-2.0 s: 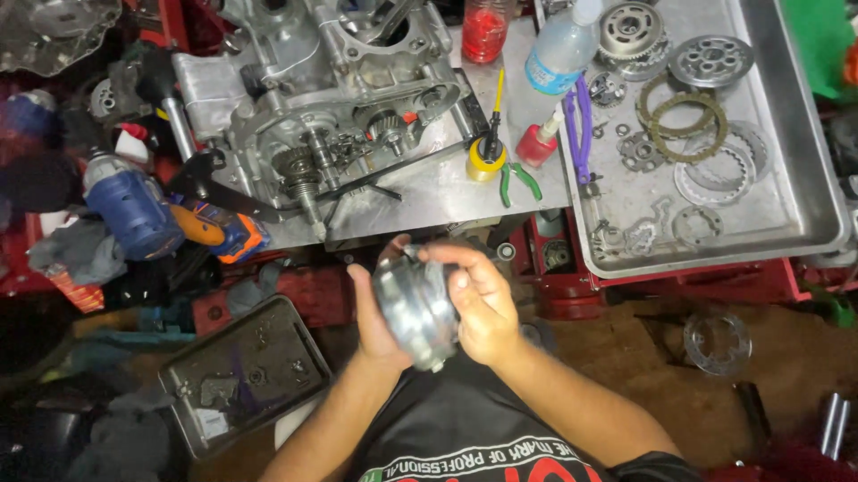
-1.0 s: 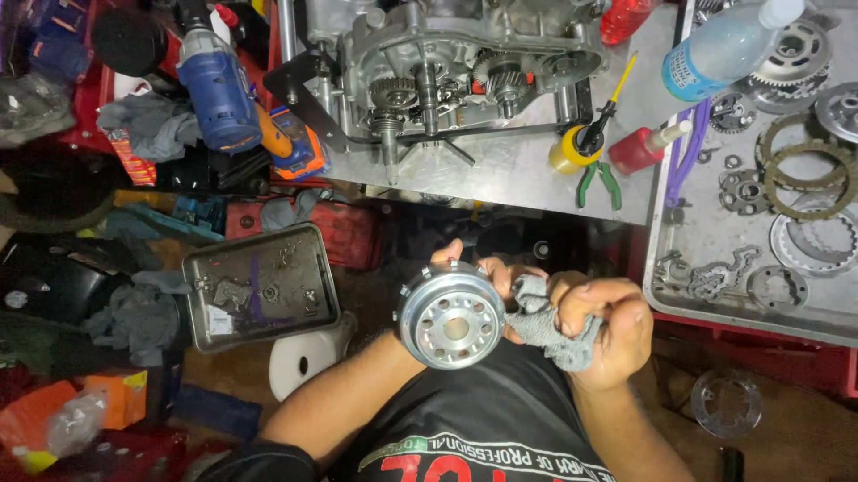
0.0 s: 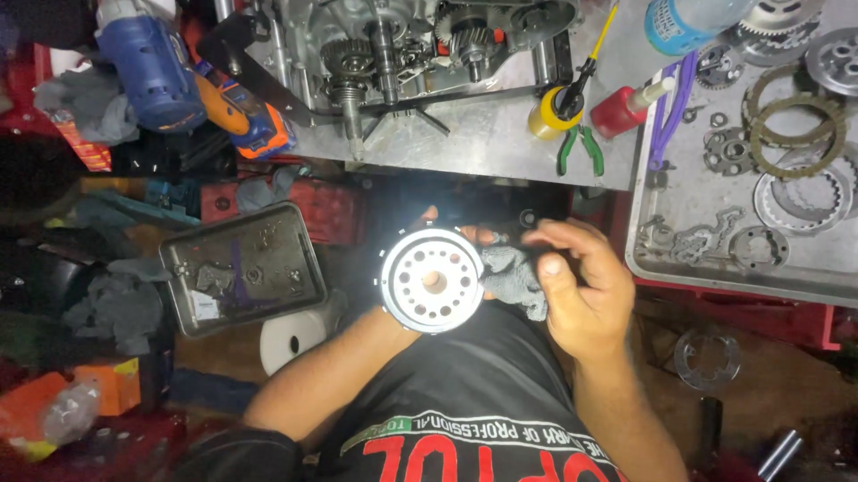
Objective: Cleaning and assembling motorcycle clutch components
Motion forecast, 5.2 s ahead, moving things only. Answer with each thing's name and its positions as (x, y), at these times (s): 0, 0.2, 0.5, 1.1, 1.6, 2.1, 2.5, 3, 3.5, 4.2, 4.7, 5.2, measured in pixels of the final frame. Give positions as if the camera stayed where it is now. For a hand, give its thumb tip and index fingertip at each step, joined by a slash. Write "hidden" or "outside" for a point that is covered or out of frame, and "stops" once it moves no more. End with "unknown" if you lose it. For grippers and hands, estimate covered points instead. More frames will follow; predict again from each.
round silver flywheel rotor: (432, 280) (435, 272) (439, 276) (439, 287) (450, 307) (476, 318) (505, 303) (572, 270) (574, 272) (584, 246) (596, 246) (610, 262)
grey cleaning rag: (513, 280) (527, 260) (548, 257) (546, 241) (574, 255) (584, 236) (592, 211) (482, 210) (452, 226) (435, 218) (413, 206) (320, 234)
left hand: (444, 219)/(509, 252) (442, 218)/(506, 249) (439, 223)/(502, 253) (441, 230)/(501, 263) (467, 240)/(523, 267) (511, 283)/(558, 257) (517, 232)/(567, 237) (456, 208)/(461, 193) (421, 198)/(420, 179) (397, 216)/(405, 204) (373, 216)/(365, 203) (331, 183)/(312, 185)
right hand: (546, 256)/(547, 228) (566, 301)/(582, 269) (468, 330)/(486, 254) (437, 356)/(482, 250) (440, 345)/(497, 299) (470, 329)/(531, 324) (476, 332)/(563, 290) (531, 332)/(594, 255) (579, 326)/(586, 241) (623, 300)/(568, 234) (634, 273)/(553, 233) (633, 263)/(550, 231)

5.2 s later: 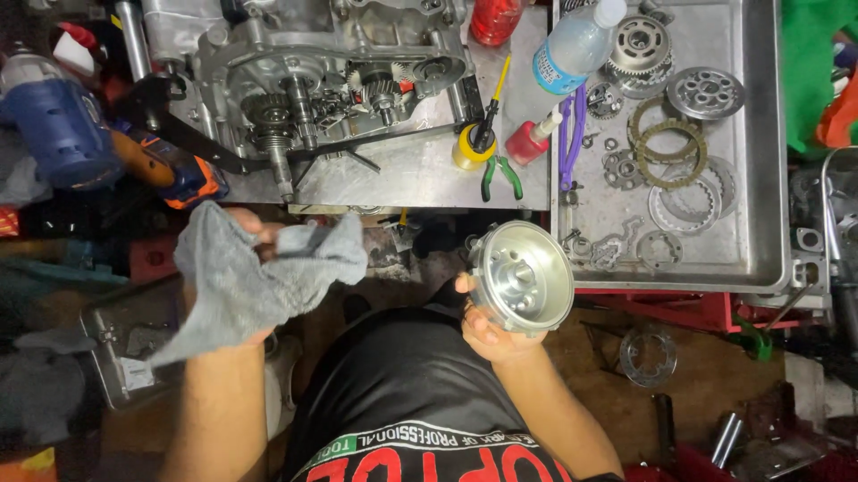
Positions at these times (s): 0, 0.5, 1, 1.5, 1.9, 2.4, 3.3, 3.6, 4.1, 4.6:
round silver flywheel rotor: (523, 277) (483, 284) (487, 290) (493, 282) (498, 280) (474, 302) (464, 290) (469, 287) (499, 285) (526, 281)
grey cleaning rag: (255, 278) (376, 277) (432, 285) (444, 265) (421, 303) (417, 328) (465, 228) (455, 292) (440, 252) (477, 268)
left hand: (263, 228)/(243, 232) (386, 269)/(395, 246) (428, 322)/(409, 319) (442, 285)/(449, 285) (408, 336)/(447, 312) (425, 312)/(421, 326) (414, 236)/(447, 242) (445, 282)/(453, 245) (487, 357)/(492, 330) (514, 332)/(510, 318)
right hand: (543, 276)/(469, 254) (558, 274)/(469, 251) (533, 306)/(499, 238) (538, 290)/(505, 232) (536, 300)/(511, 236) (474, 360)/(495, 268) (520, 264)/(434, 265) (519, 268)/(456, 262) (505, 287)/(472, 251) (534, 284)/(487, 256)

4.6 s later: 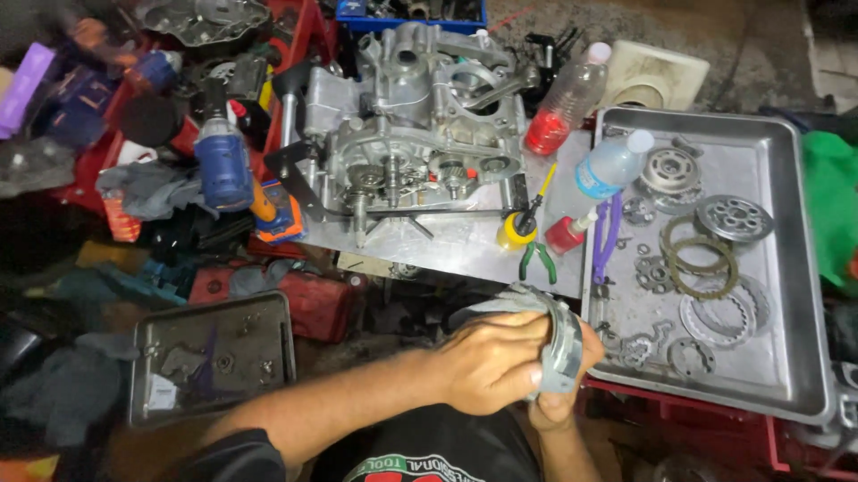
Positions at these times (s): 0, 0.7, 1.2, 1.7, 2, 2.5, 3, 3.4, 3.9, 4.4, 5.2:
round silver flywheel rotor: (555, 348) (544, 374) (510, 366) (431, 366) (408, 378) (360, 395) (380, 391) (461, 376) (611, 331) (703, 308) (604, 338)
grey cleaning rag: (516, 315) (527, 319) (465, 330) (417, 286) (359, 319) (364, 350) (309, 363) (415, 372) (608, 346) (608, 350) (608, 359)
left hand: (543, 371)/(540, 365) (521, 384)/(502, 396) (460, 426)/(488, 377) (350, 316)/(372, 301) (349, 418)/(384, 359) (330, 386)/(358, 330) (259, 322)/(321, 329) (418, 374)/(435, 353) (604, 335)/(620, 329) (592, 323)/(574, 335) (602, 347)/(611, 344)
right hand: (563, 352)/(522, 321) (576, 363)/(528, 326) (552, 368)/(502, 324) (497, 363)/(433, 337) (470, 371)/(409, 350) (381, 404)/(387, 349) (406, 402)/(409, 349) (460, 390)/(466, 334) (617, 332)/(575, 319) (669, 359)/(651, 293) (629, 342)/(598, 342)

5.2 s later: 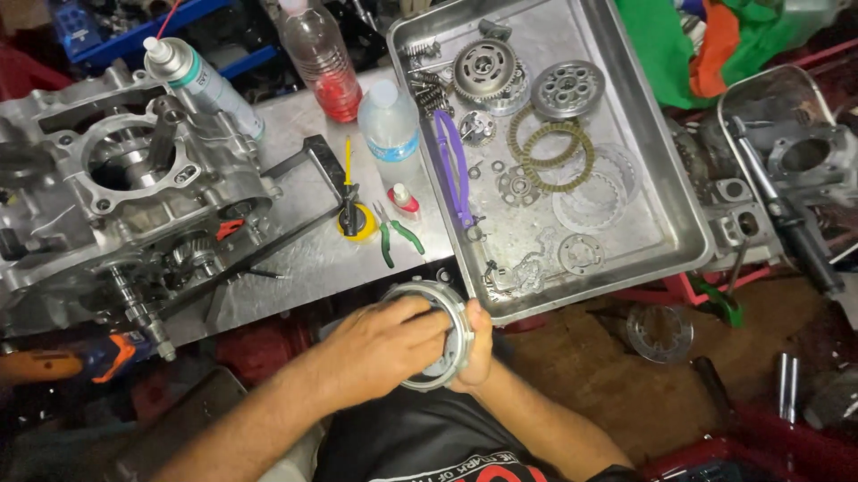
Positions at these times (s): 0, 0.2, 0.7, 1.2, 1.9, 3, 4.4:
round silver flywheel rotor: (432, 335) (438, 321) (441, 316) (370, 327) (309, 270) (310, 261) (310, 261)
grey cleaning rag: (440, 359) (439, 320) (418, 297) (361, 362) (273, 273) (300, 363) outside
left hand: (430, 349)/(438, 340) (432, 345)/(436, 316) (423, 311)/(409, 301) (355, 336)/(350, 322) (275, 281)/(272, 262) (262, 345)/(262, 313) outside
right hand: (476, 308)/(449, 322) (480, 322)/(429, 305) (480, 323)/(440, 284) (377, 296)/(342, 314) (325, 266)/(340, 253) (345, 363)/(343, 360) (432, 471)/(464, 415)

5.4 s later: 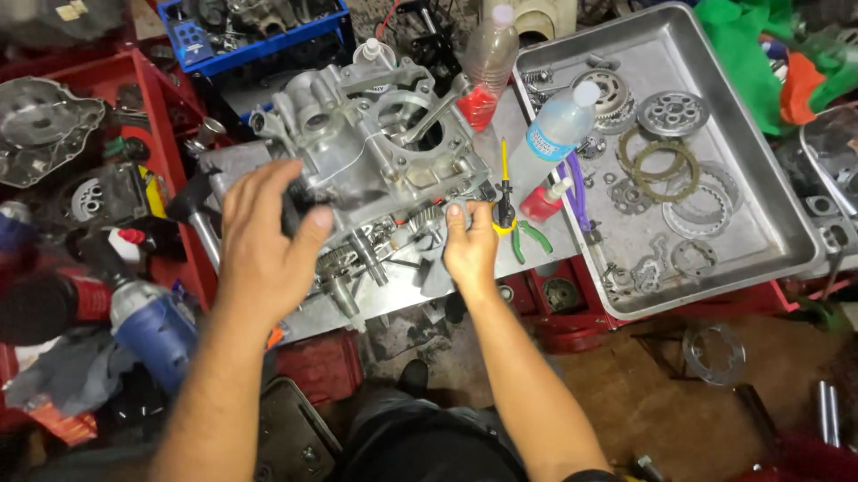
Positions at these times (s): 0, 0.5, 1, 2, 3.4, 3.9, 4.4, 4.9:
grey cleaning rag: (442, 261) (450, 270) (469, 285) outside hidden hidden (782, 382) outside
left hand: (324, 216)/(296, 168) (332, 215)/(312, 175) unknown
right hand: (453, 209)/(454, 211) (465, 207)/(460, 217) (468, 229)/(470, 232) outside outside outside outside outside

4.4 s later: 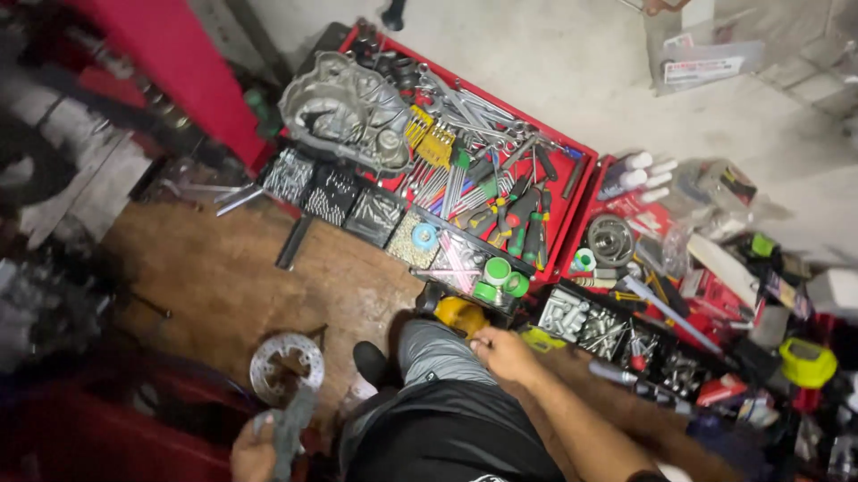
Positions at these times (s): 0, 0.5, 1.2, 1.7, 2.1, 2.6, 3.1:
grey cleaning rag: (291, 428) (291, 288) (330, 140) (343, 146) (346, 155) (345, 151) (346, 146)
long screwdriver with yellow and black handle: hidden hidden (490, 185) (386, 180) (393, 184) (412, 203) (474, 202)
left hand: (270, 416)/(271, 419) (298, 285)/(288, 288) (333, 149)/(333, 125) (345, 155)/(360, 134) (346, 165)/(357, 142) (347, 160)/(361, 135) (352, 158)/(364, 135)
right hand: (474, 342)/(473, 335) (501, 204)/(506, 197) (480, 189)/(491, 190) (383, 185)/(387, 182) (388, 187)/(393, 182) (408, 206)/(417, 195) (465, 203)/(478, 197)

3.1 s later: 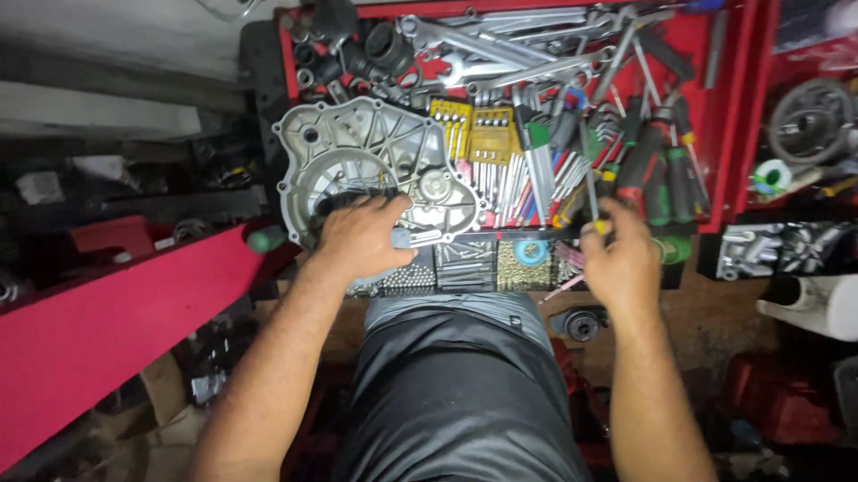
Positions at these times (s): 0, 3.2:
grey cleaning rag: (399, 240) (820, 362)
left hand: (417, 254)/(408, 204) (849, 324)/(840, 329)
right hand: (586, 231)/(599, 207) outside/(791, 479)

